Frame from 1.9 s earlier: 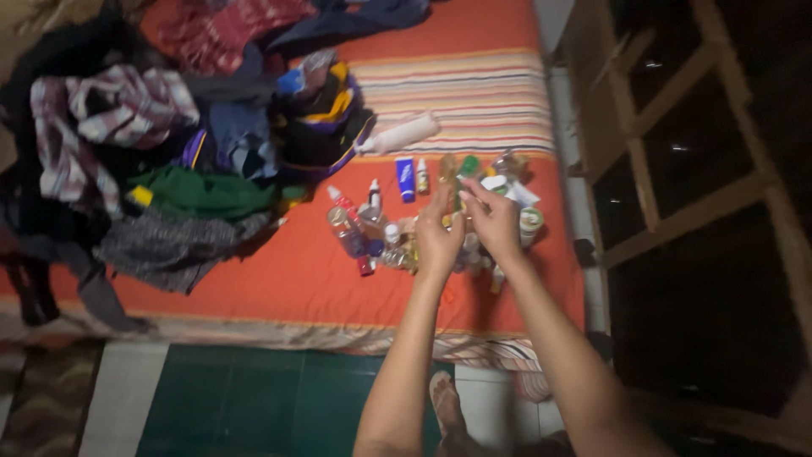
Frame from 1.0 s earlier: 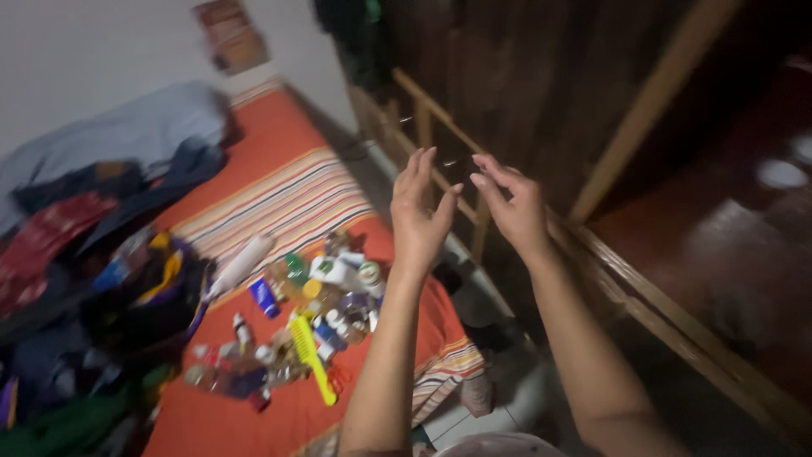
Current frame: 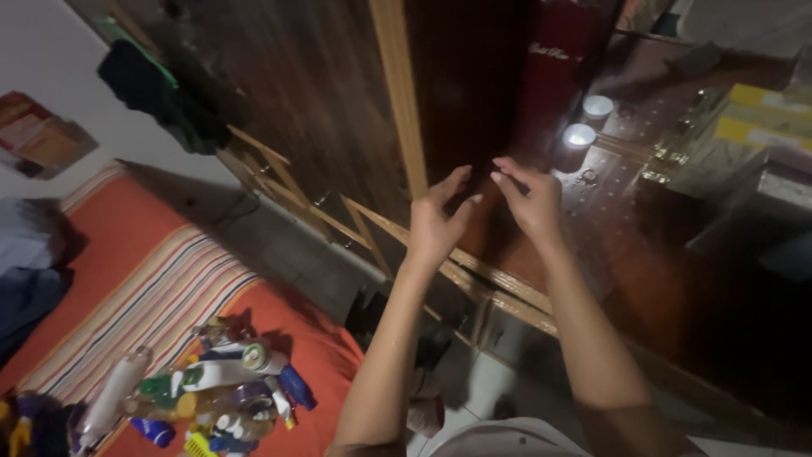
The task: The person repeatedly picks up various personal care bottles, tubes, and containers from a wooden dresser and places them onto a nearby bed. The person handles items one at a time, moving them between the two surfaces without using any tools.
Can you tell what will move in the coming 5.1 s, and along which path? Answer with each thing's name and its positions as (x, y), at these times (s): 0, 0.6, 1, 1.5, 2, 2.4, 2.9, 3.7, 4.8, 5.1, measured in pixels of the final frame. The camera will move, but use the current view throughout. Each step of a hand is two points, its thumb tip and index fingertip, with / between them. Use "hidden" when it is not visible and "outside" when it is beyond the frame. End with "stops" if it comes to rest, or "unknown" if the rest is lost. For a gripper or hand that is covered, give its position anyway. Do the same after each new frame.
small jar with white lid: (577, 140) (577, 140) (577, 140) (567, 132) (565, 141) (544, 134) (479, 162) (331, 262) outside outside
left hand: (477, 199)/(465, 165) (527, 173)/(516, 146) (536, 166)/(526, 144) (534, 165)/(519, 129) (531, 170)/(513, 133) (528, 157)/(505, 137) (472, 188)/(460, 153) (355, 292)/(325, 234) (173, 421)/(75, 433) (131, 446)/outside
right hand: (497, 175)/(501, 158) (541, 160)/(546, 143) (558, 147)/(570, 125) (553, 150)/(571, 118) (551, 157)/(573, 117) (534, 159)/(549, 101) (474, 191)/(483, 125) (346, 284)/(338, 224) (171, 426)/(113, 415) outside

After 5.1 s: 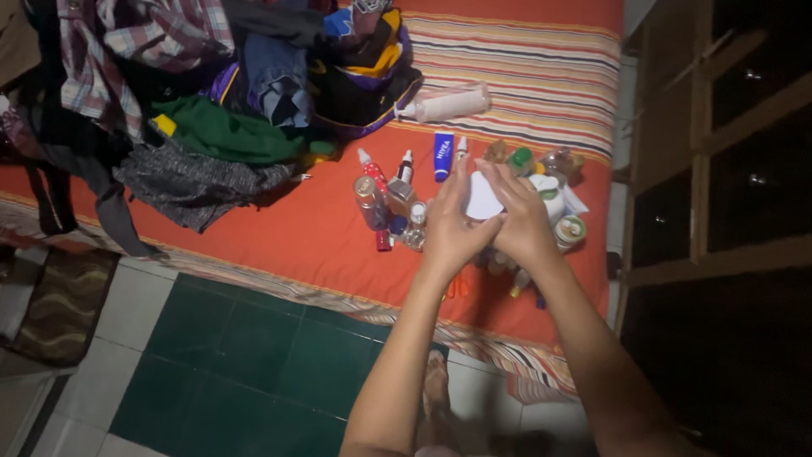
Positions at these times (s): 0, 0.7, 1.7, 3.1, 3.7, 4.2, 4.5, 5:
small jar with white lid: (482, 197) (431, 161) (426, 172) (426, 222) stops
left hand: (502, 219)/(463, 154) (426, 191)/(412, 154) (426, 209)/(424, 171) outside outside outside outside outside
right hand: (469, 218)/(482, 164) (422, 178)/(431, 149) (431, 165)/(430, 157) outside outside outside outside outside

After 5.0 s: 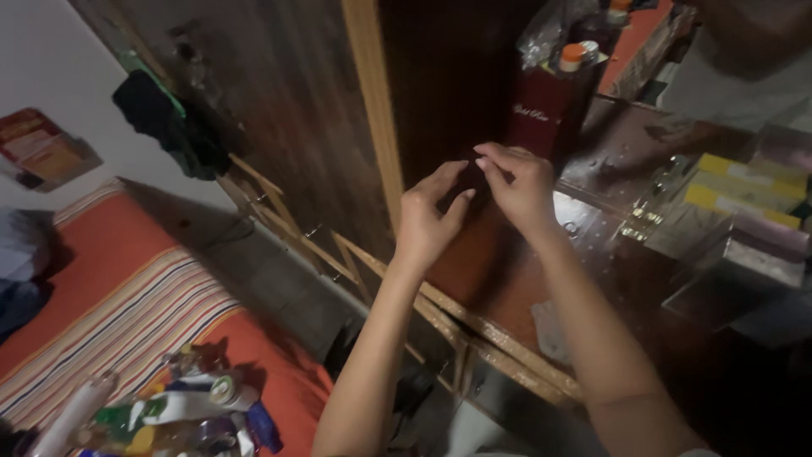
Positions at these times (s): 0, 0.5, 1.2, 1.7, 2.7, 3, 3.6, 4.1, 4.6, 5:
small dark box with orange- and cream-capped bottles: (572, 60) (572, 60) (581, 66) (575, 88) (474, 207) (449, 244) (398, 328) (337, 374) (302, 410) (297, 415)
left hand: (470, 191)/(462, 161) (533, 134)/(519, 99) (552, 93)/(537, 85) (546, 89)/(555, 90) (467, 202)/(471, 187) (444, 246)/(439, 225) (395, 330)/(383, 308) (341, 380)/(316, 369) (301, 418)/(297, 415) (302, 419)/(301, 414)
right hand: (482, 159)/(480, 144) (568, 78)/(589, 44) (567, 75)/(585, 54) (561, 97)/(578, 70) (491, 190)/(483, 180) (462, 236)/(455, 213) (415, 318)/(405, 302) (354, 357)/(346, 338) (319, 387)/(315, 377) (306, 398)/(303, 387)

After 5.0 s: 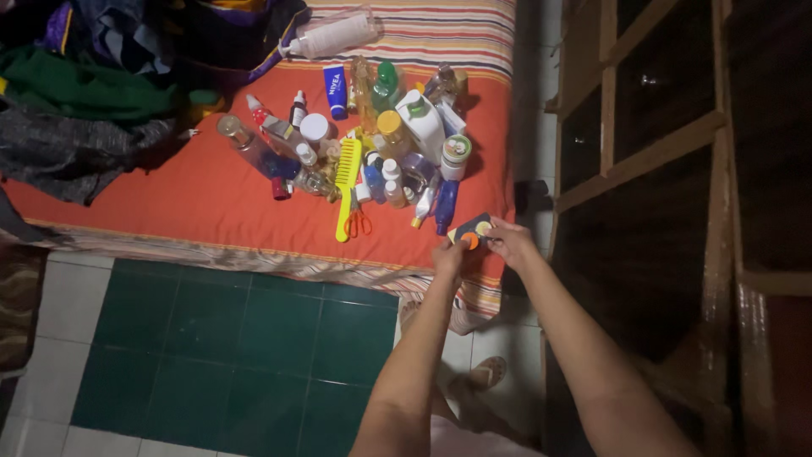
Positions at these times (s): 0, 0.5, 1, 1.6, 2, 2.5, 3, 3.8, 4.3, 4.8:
small dark box with orange- and cream-capped bottles: (471, 234) (463, 222) (455, 208) (451, 208) (449, 243) stops
left hand: (468, 238)/(468, 232) (459, 228)/(457, 232) (447, 216)/(444, 220) (447, 217)/(430, 207) (485, 184)/(456, 169) (675, 186)/(678, 170) outside outside unknown
right hand: (486, 230)/(487, 216) (472, 214)/(479, 202) (459, 201)/(474, 184) (484, 199)/(483, 188) (523, 176)/(519, 164) (707, 195)/(704, 169) outside outside outside outside

